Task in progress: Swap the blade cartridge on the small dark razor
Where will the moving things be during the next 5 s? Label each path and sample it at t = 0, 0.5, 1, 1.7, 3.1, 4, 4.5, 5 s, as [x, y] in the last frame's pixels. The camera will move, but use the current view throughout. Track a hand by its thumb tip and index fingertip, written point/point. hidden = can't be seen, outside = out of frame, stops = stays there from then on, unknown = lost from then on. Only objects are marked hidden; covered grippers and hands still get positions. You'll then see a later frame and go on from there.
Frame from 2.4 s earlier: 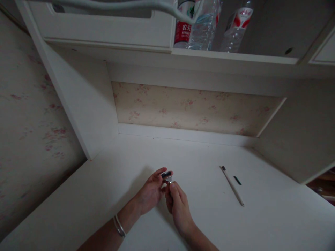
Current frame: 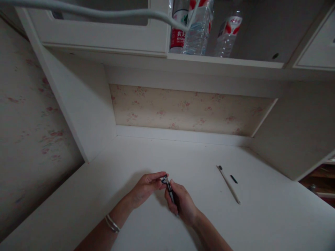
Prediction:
left hand: [161, 183]/[166, 174] [159, 177]/[163, 168] [159, 184]/[164, 173] [160, 188]/[166, 176] [162, 191]/[165, 196] [160, 187]/[165, 177] [160, 190]/[166, 182] [161, 186]/[168, 178]
right hand: [172, 179]/[167, 198] [166, 186]/[160, 185] [168, 185]/[163, 198] [168, 187]/[166, 199] [168, 187]/[169, 201] [168, 184]/[165, 196] [167, 185]/[169, 199] [168, 184]/[163, 194]

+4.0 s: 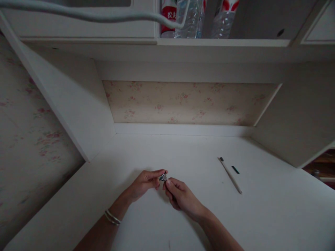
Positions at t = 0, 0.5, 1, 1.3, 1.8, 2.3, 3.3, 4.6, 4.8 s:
left hand: [160, 182]/[165, 172] [160, 185]/[166, 177] [160, 181]/[168, 173] [160, 178]/[167, 172] [160, 178]/[166, 170] [159, 181]/[166, 175] [160, 174]/[162, 167] [164, 175]/[164, 170] [164, 175]/[164, 172]
right hand: [168, 179]/[165, 191] [167, 180]/[169, 193] [167, 179]/[163, 189] [168, 177]/[163, 188] [169, 177]/[164, 188] [166, 180]/[162, 190] [168, 177]/[164, 178] [166, 178]/[160, 177] [165, 179]/[159, 178]

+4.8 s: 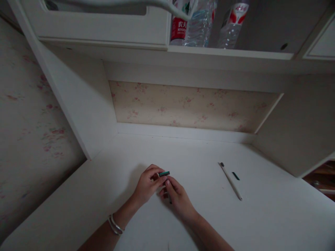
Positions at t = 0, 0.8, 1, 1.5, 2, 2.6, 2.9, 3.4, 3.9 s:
small dark razor with green head: [166, 177] [166, 177] [166, 178] [166, 177] [166, 178] [188, 171] [218, 169] [223, 171] [224, 170]
right hand: [167, 181]/[161, 179] [166, 181]/[159, 182] [166, 182]/[159, 181] [166, 181]/[160, 183] [166, 182]/[160, 183] [187, 173]/[188, 167] [219, 172]/[218, 172] [226, 175]/[225, 176] [227, 175]/[226, 175]

